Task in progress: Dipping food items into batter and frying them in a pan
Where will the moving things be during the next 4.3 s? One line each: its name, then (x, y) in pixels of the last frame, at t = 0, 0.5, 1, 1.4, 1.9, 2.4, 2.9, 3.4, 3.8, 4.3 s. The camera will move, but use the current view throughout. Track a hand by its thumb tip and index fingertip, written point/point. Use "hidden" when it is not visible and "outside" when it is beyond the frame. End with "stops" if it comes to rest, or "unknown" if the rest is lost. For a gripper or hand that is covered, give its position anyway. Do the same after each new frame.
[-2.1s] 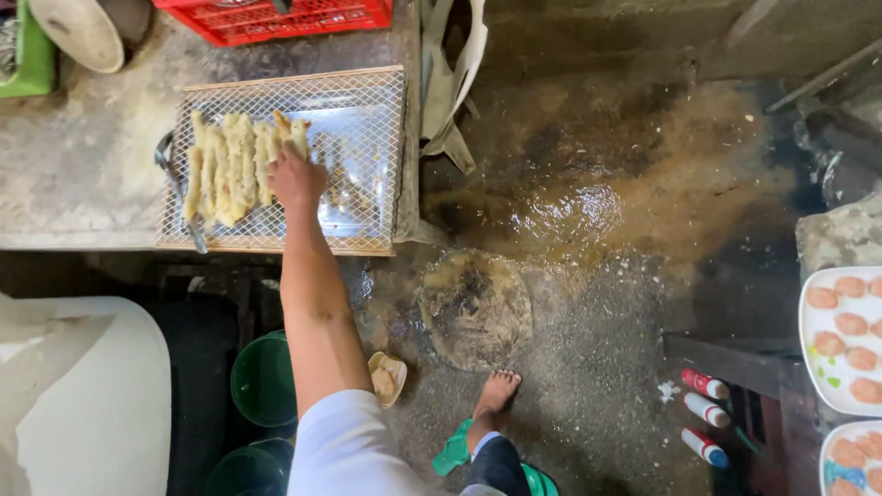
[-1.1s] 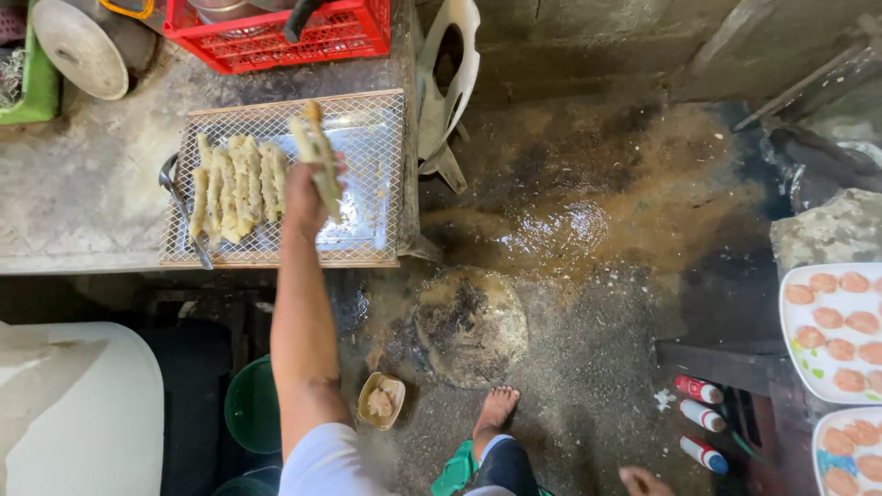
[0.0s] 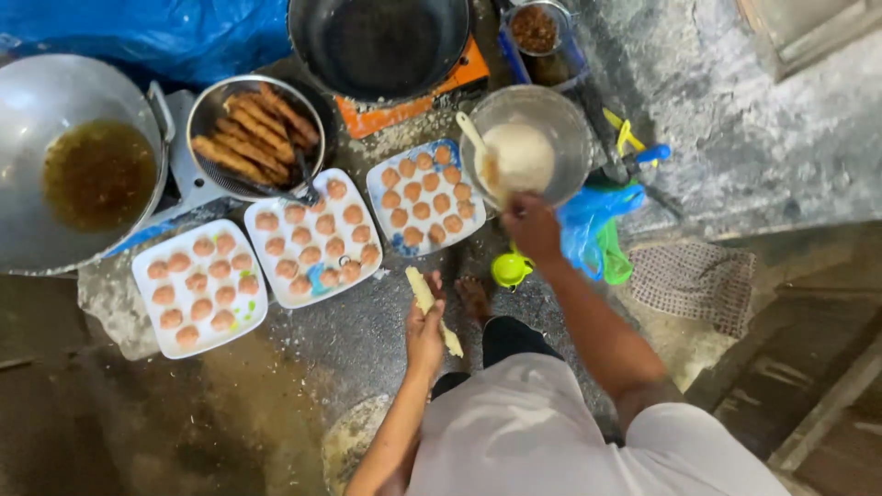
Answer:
pale breaded food stick: (496, 179) (498, 176) (510, 164) (507, 173) (495, 185) (477, 104) (377, 74) (379, 83) stops
pale breaded food stick: (433, 311) (421, 312) (406, 289) (413, 292) (408, 291) (393, 298) (424, 253) (505, 161) (506, 160) (513, 159)
left hand: (441, 301)/(431, 275) (425, 301)/(412, 289) (410, 277)/(397, 266) (417, 281)/(405, 270) (411, 280)/(399, 268) (397, 280)/(393, 277) (428, 246)/(423, 240) (506, 178)/(497, 167) (444, 263)/(443, 257) (413, 377)/(416, 383)
right hand: (503, 214)/(505, 213) (513, 174)/(509, 167) (514, 163)/(517, 150) (515, 169)/(515, 158) (507, 193)/(508, 187) (482, 87)/(472, 78) (401, 71)/(391, 51) (519, 181)/(520, 161) (511, 172)/(513, 163) (516, 177)/(514, 159)

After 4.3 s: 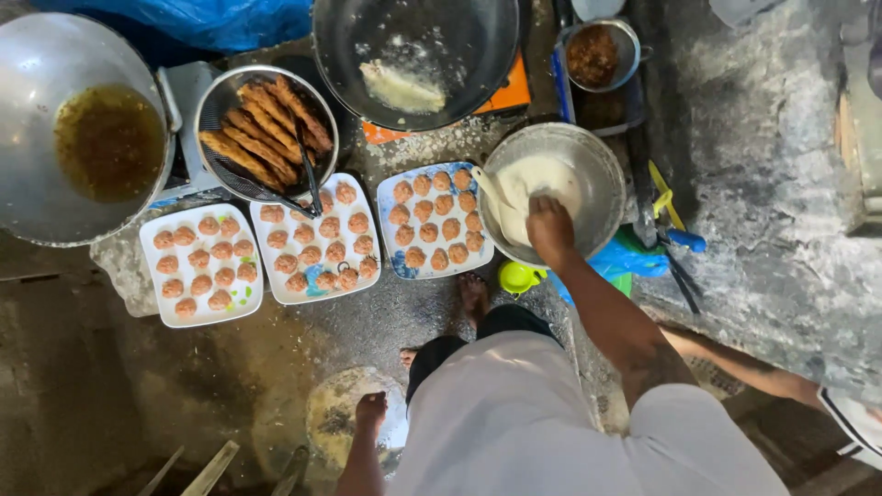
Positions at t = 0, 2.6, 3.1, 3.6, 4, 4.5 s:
left hand: (387, 385)/(390, 390) outside outside outside outside outside

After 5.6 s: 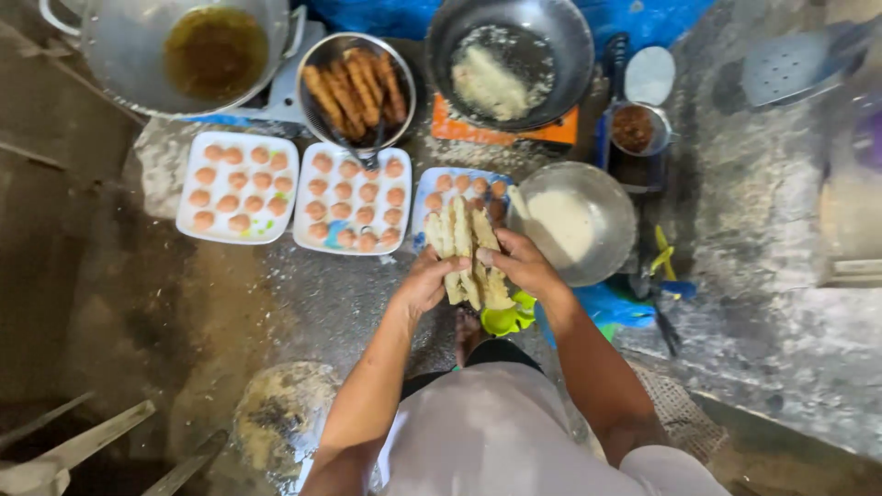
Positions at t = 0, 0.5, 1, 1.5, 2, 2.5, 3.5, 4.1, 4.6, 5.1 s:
bunch of pale breaded food sticks: (464, 254) (511, 234) (498, 216) (514, 223) (483, 212) (436, 238) (420, 248) (413, 255) (441, 249) (555, 267)
pale breaded food stick: hidden hidden (551, 239) (545, 201) (615, 219) (557, 216) (551, 236) (577, 114) (502, 73) (502, 73)
left hand: (473, 264)/(468, 240) (516, 243)/(514, 223) (501, 218)/(512, 204) (525, 239)/(523, 217) (502, 222)/(494, 207) (452, 246)/(444, 235) (438, 253)/(431, 246) (434, 252)/(426, 251) (464, 260)/(460, 256) (550, 284)/(560, 254)
right hand: (477, 256)/(475, 241) (528, 231)/(529, 216) (561, 211)/(553, 207) (531, 232)/(544, 198) (600, 219)/(612, 210) (557, 239)/(565, 224) (545, 255)/(537, 236) (581, 133)/(578, 119) (524, 91)/(525, 73) (555, 249)/(547, 240)

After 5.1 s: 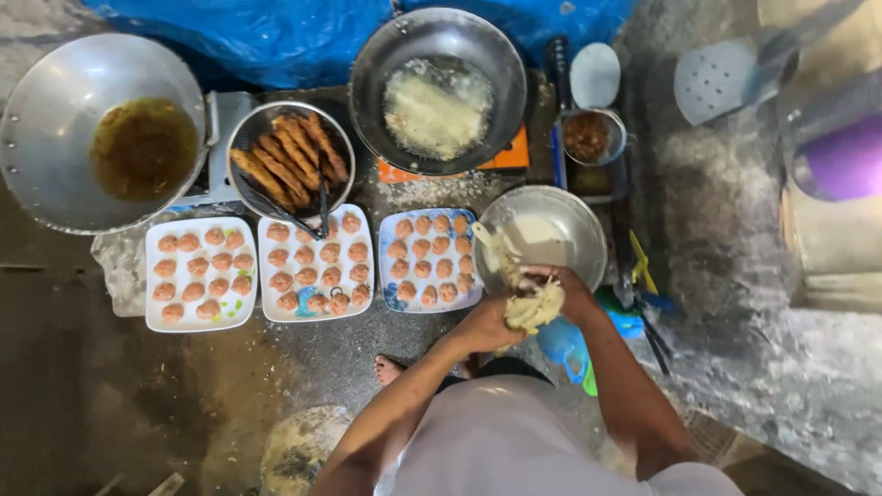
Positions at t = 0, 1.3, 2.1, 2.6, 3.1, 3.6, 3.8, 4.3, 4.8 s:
bunch of pale breaded food sticks: (531, 304) (419, 335) (405, 335) (406, 308) (480, 272) (484, 286) (484, 287) (480, 275) (462, 292)
pale breaded food stick: hidden (518, 256) (495, 107) (432, 91) hidden hidden hidden hidden hidden
left hand: (525, 332)/(531, 296) (433, 359)/(427, 348) (423, 335)/(417, 322) (424, 309)/(417, 297) (490, 269)/(476, 281) (487, 282)/(482, 281) (472, 272)/(482, 274) (459, 270)/(482, 263) (471, 285)/(463, 272)
right hand: (530, 281)/(521, 271) (533, 254)/(532, 241) (504, 131)/(506, 116) (465, 171)/(461, 156) (497, 281)/(499, 255) (499, 274)/(500, 257) (491, 272)/(496, 248) (479, 301)/(485, 274) (519, 268)/(519, 256)

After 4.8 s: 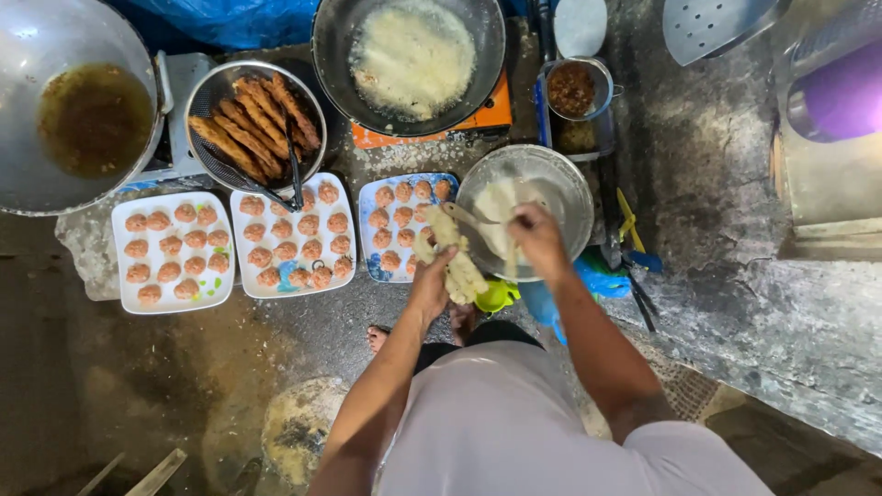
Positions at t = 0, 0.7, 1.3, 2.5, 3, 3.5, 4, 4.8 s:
bunch of pale breaded food sticks: (449, 255) (454, 198) (468, 212) (434, 194) (435, 208) (416, 239) (475, 204) (438, 235)
pale breaded food stick: (511, 241) (502, 212) (516, 206) (491, 236) (487, 63) (421, 27) hidden hidden
left hand: (458, 247)/(450, 234) (467, 193)/(447, 191) (486, 212)/(466, 214) (452, 204)/(435, 199) (443, 219)/(433, 212) (422, 230)/(419, 237) (486, 194)/(477, 192) (440, 205)/(432, 214)
right hand: (507, 228)/(507, 215) (510, 222)/(507, 208) (519, 220)/(517, 205) (498, 252)/(496, 247) (497, 86)/(502, 68) (464, 39)/(463, 16) (498, 226)/(501, 212) (542, 197)/(545, 192)

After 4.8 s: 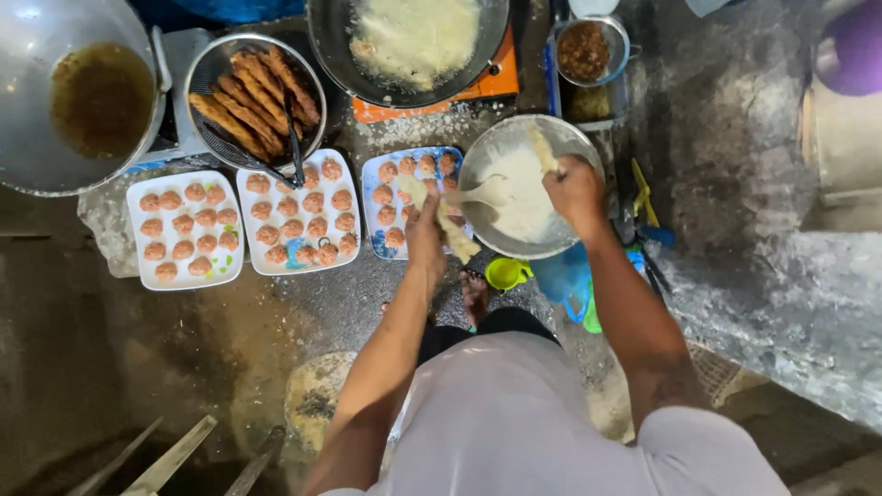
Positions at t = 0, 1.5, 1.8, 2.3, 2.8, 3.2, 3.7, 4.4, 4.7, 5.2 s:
bunch of pale breaded food sticks: (438, 218) (433, 184) (432, 183) (437, 194) (404, 218) (417, 220) (462, 207) (468, 180) (473, 197) (488, 221)
pale breaded food stick: (547, 157) (526, 182) (503, 213) (561, 183) (369, 52) (367, 62) stops
left hand: (438, 186)/(432, 196) (450, 181)/(438, 188) (448, 178)/(436, 187) (452, 185)/(440, 190) (407, 206)/(399, 205) (404, 207)/(409, 208) (439, 205)/(440, 187) (463, 232)/(455, 207) (472, 241)/(472, 225) (477, 258)/(472, 237)
right hand: (551, 174)/(554, 169) (523, 195)/(520, 185) (500, 227)/(498, 210) (558, 180)/(551, 175) (388, 74)/(388, 61) (437, 42)/(437, 23) (495, 201)/(488, 201) (463, 223)/(461, 204) (474, 235)/(459, 221) (485, 207)/(480, 198)

